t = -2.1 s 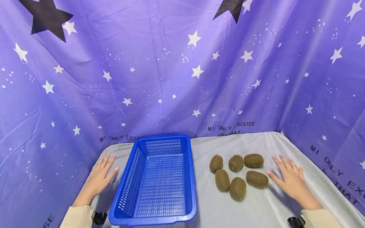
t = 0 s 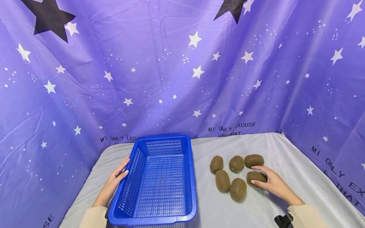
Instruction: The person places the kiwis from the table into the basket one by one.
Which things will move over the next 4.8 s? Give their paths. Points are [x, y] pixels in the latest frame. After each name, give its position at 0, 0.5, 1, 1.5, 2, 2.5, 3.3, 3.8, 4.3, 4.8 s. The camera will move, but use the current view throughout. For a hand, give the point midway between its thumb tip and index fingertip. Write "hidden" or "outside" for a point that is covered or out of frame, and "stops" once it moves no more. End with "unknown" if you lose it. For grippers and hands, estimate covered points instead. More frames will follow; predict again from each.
brown kiwi: [257, 179] [257, 179] [257, 178] [255, 177] [249, 174] [241, 167] [219, 167] [205, 164] [190, 166] [181, 166]
right hand: [255, 175] [256, 177] [257, 177] [255, 176] [248, 173] [240, 167] [217, 166] [203, 164] [187, 166] [178, 167]

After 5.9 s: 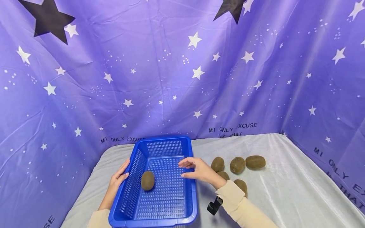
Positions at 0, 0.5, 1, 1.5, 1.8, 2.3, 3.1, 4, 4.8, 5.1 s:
brown kiwi: [241, 187] [241, 187] [241, 187] [241, 187] [241, 187] [235, 190] [236, 190] [238, 186] [223, 181] [216, 178]
right hand: [182, 171] [197, 174] [213, 175] [227, 178] [234, 180] [236, 184] [237, 188] [238, 185] [223, 177] [216, 175]

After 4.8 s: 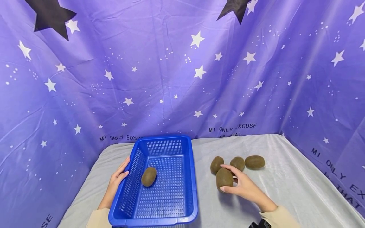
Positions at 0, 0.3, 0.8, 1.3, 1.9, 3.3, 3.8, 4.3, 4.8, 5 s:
brown kiwi: [225, 180] [217, 177] [204, 172] [193, 171] [186, 172] [159, 184] stops
right hand: [224, 177] [217, 175] [202, 171] [192, 170] [185, 171] [197, 179] [213, 179] [223, 176] stops

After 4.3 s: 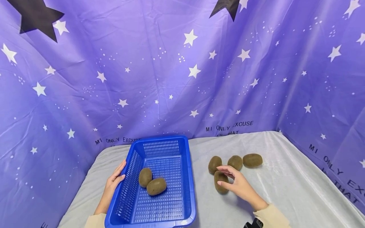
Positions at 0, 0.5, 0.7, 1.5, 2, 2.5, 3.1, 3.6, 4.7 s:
brown kiwi: [221, 182] [221, 182] [221, 181] [221, 181] [221, 181] [218, 178] [211, 173] [203, 172] [187, 171]
right hand: [220, 176] [223, 175] [223, 176] [224, 181] [224, 181] [220, 177] [214, 172] [206, 171] [189, 169]

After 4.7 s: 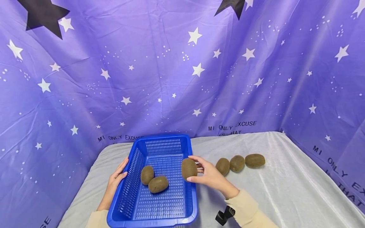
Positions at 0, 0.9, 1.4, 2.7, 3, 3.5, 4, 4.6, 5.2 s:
brown kiwi: [189, 170] [184, 170] [181, 170] [169, 185] stops
right hand: [190, 168] [184, 169] [181, 169] [210, 171] [218, 170] [232, 166] [244, 160] [256, 154] [258, 156]

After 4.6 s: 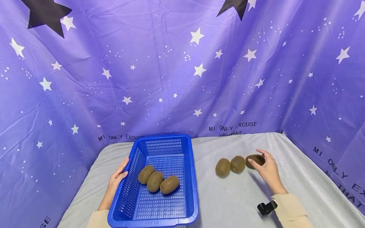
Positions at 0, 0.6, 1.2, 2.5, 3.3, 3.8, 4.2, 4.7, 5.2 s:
brown kiwi: [255, 161] [255, 161] [254, 160] [256, 159] [248, 157] [242, 157] [238, 158] [232, 159] [224, 160]
right hand: [257, 155] [259, 156] [256, 158] [258, 156] [249, 154] [243, 154] [238, 155] [232, 156] [224, 158]

